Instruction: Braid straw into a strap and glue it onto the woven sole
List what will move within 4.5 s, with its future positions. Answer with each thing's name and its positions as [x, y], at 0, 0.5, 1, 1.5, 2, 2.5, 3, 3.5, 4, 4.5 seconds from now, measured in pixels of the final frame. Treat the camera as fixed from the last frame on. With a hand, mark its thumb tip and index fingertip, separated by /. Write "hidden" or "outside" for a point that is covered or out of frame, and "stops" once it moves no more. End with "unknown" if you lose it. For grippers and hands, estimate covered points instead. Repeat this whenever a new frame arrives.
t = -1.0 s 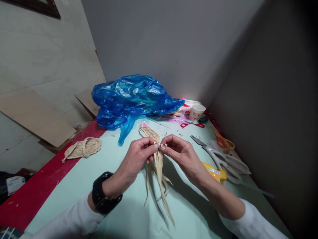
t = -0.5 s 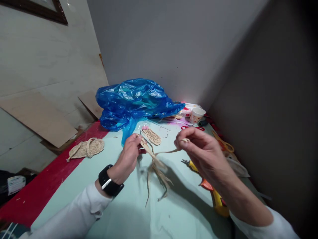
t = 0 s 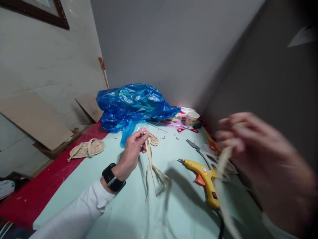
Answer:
braided straw strap: [149, 169] [149, 169] [149, 169] [149, 169] [149, 169] [149, 169] [149, 169] [151, 165] [153, 163] [154, 160]
long straw strip: [220, 179] [193, 187] [186, 180] [187, 187] [188, 186] [192, 185] [234, 184] [211, 177] [190, 172] [170, 166]
wide tapered straw strip: [151, 165] [172, 174] [174, 174] [165, 174] [169, 174] [168, 170] [213, 159] [197, 160] stops
left hand: [150, 133]/[149, 137] [169, 149]/[164, 143] [170, 157]/[167, 147] [171, 155]/[165, 150] [171, 158]/[168, 154] [171, 167]/[171, 165] [152, 145]/[152, 144] [154, 167]/[149, 166] [153, 165]/[152, 165] [158, 159]/[156, 163]
right hand: [213, 135]/[211, 134] [163, 154]/[167, 159] [166, 152]/[167, 154] [168, 152]/[168, 155] [170, 150]/[169, 153] [175, 145]/[175, 150] [200, 140]/[199, 144] [164, 170]/[163, 170] [154, 166]/[155, 172] [157, 165]/[157, 170]

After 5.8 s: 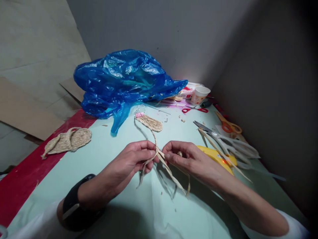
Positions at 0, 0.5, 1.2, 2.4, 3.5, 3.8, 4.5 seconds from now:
braided straw strap: [157, 149] [155, 147] [153, 149] [165, 151] [171, 153] [170, 154] [170, 155]
woven sole with pink clip: [150, 122] [150, 122] [147, 122] [155, 118] stops
long straw strip: [189, 183] [181, 179] hidden hidden [195, 169] [195, 171] [193, 164]
left hand: [158, 153]/[159, 152] [157, 148]/[159, 153] [163, 155]/[160, 160] [167, 154]/[165, 159] [174, 157]/[169, 161] [178, 163]/[169, 162] [174, 161]/[169, 160]
right hand: [163, 154]/[164, 160] [161, 154]/[164, 163] [157, 122]/[159, 125] [184, 117]/[181, 109] [176, 164]/[176, 172] [177, 163]/[177, 171] [173, 161]/[173, 164]

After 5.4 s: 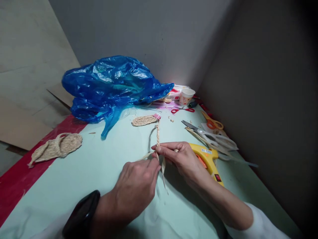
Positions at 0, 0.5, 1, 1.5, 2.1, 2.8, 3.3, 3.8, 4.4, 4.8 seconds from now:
braided straw strap: [158, 143] [155, 147] [152, 145] [148, 141] [151, 142] [151, 145] [148, 143] stops
long straw strip: [176, 151] [173, 155] [185, 170] [207, 200] [194, 206] [188, 198] [159, 160] [164, 177] [155, 154] [152, 153]
left hand: [158, 167]/[157, 173] [162, 152]/[159, 155] [156, 150]/[153, 156] [153, 145]/[150, 151] [156, 147]/[153, 153] [157, 149]/[153, 155] [155, 147]/[151, 155] [155, 152]/[153, 156] [153, 149]/[147, 154] [153, 148]/[149, 154]
right hand: [155, 148]/[154, 158] [155, 154]/[149, 160] [161, 152]/[159, 155] [178, 148]/[161, 142] [153, 152]/[159, 176] [155, 160]/[159, 182] [159, 159]/[164, 178] [164, 157]/[155, 149] [158, 166]/[151, 156] [160, 160]/[153, 154]

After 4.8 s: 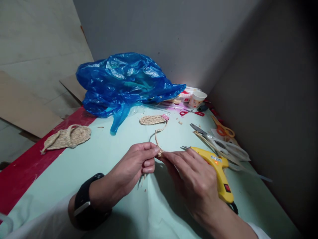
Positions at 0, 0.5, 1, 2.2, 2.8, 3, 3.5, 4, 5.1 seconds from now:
braided straw strap: [157, 143] [160, 144] [158, 145] [156, 145] [156, 143] [158, 145] [161, 144] [161, 143] [164, 144]
long straw strip: [161, 153] [175, 169] [166, 156] [161, 157] [161, 157] [186, 185] [185, 204] [176, 200] [177, 190]
left hand: [163, 149]/[158, 154] [168, 152]/[164, 153] [165, 152]/[161, 156] [164, 153]/[161, 156] [161, 151]/[160, 150] [162, 152]/[162, 151] [164, 151]/[161, 145] [162, 150]/[161, 145] [167, 170]/[162, 177]
right hand: [169, 161]/[162, 155] [170, 160]/[170, 167] [170, 156]/[166, 148] [162, 168]/[158, 172] [166, 165]/[161, 155] [163, 159]/[161, 152] [160, 153]/[159, 161] [163, 151]/[157, 152] [167, 149]/[166, 158]

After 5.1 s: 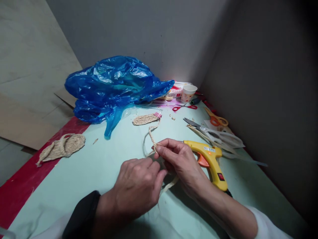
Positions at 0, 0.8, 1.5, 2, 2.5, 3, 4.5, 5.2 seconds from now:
braided straw strap: [154, 142] [152, 143] [145, 141] [146, 141] [151, 142] [152, 142] [156, 141] [156, 142]
long straw strip: [169, 185] [166, 182] [151, 155] [150, 158] [133, 193] [135, 195] [132, 180] [145, 169]
left hand: [159, 167]/[155, 174] [157, 150]/[153, 157] [154, 147]/[147, 154] [152, 147]/[147, 154] [155, 147]/[153, 156] [149, 146]/[151, 143] [144, 144]/[148, 149] [158, 149]/[155, 157]
right hand: [155, 146]/[156, 155] [158, 151]/[158, 146] [155, 170]/[149, 174] [145, 179]/[142, 176] [149, 151]/[149, 159] [150, 153]/[153, 162] [154, 150]/[155, 158] [154, 151]/[157, 160]

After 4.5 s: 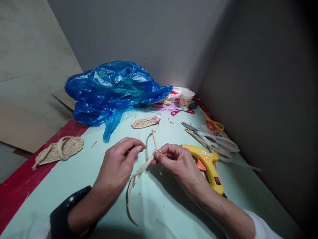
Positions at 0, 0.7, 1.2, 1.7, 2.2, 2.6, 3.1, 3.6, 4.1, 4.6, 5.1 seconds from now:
braided straw strap: [156, 145] [155, 146] [156, 145] [158, 147] [154, 146] [150, 145] [148, 142] [148, 142] [148, 143] [147, 140] [149, 140]
long straw strip: [131, 185] [144, 173] [148, 167] [138, 193] [133, 188] [127, 188] [125, 185] [125, 186] [125, 187] [126, 188] [127, 187]
wide tapered straw strip: [199, 139] [199, 139] [199, 139] [199, 139] [199, 139] [196, 135] [194, 130] [210, 144] [196, 156] [172, 165] [171, 176]
left hand: [144, 148]/[147, 153] [157, 153]/[154, 161] [158, 153]/[157, 159] [157, 152]/[157, 160] [159, 154]/[156, 161] [155, 153]/[150, 158] [151, 149]/[147, 155] [151, 148]/[148, 154] [152, 149]/[148, 154] [150, 149]/[147, 151] [152, 151]/[149, 152]
right hand: [154, 154]/[155, 162] [154, 155]/[156, 164] [156, 152]/[158, 161] [160, 156]/[161, 166] [158, 154]/[154, 161] [183, 139]/[181, 135] [201, 131]/[198, 134] [194, 133]/[191, 138] [176, 144]/[178, 147] [153, 149]/[159, 154] [154, 155]/[160, 158]

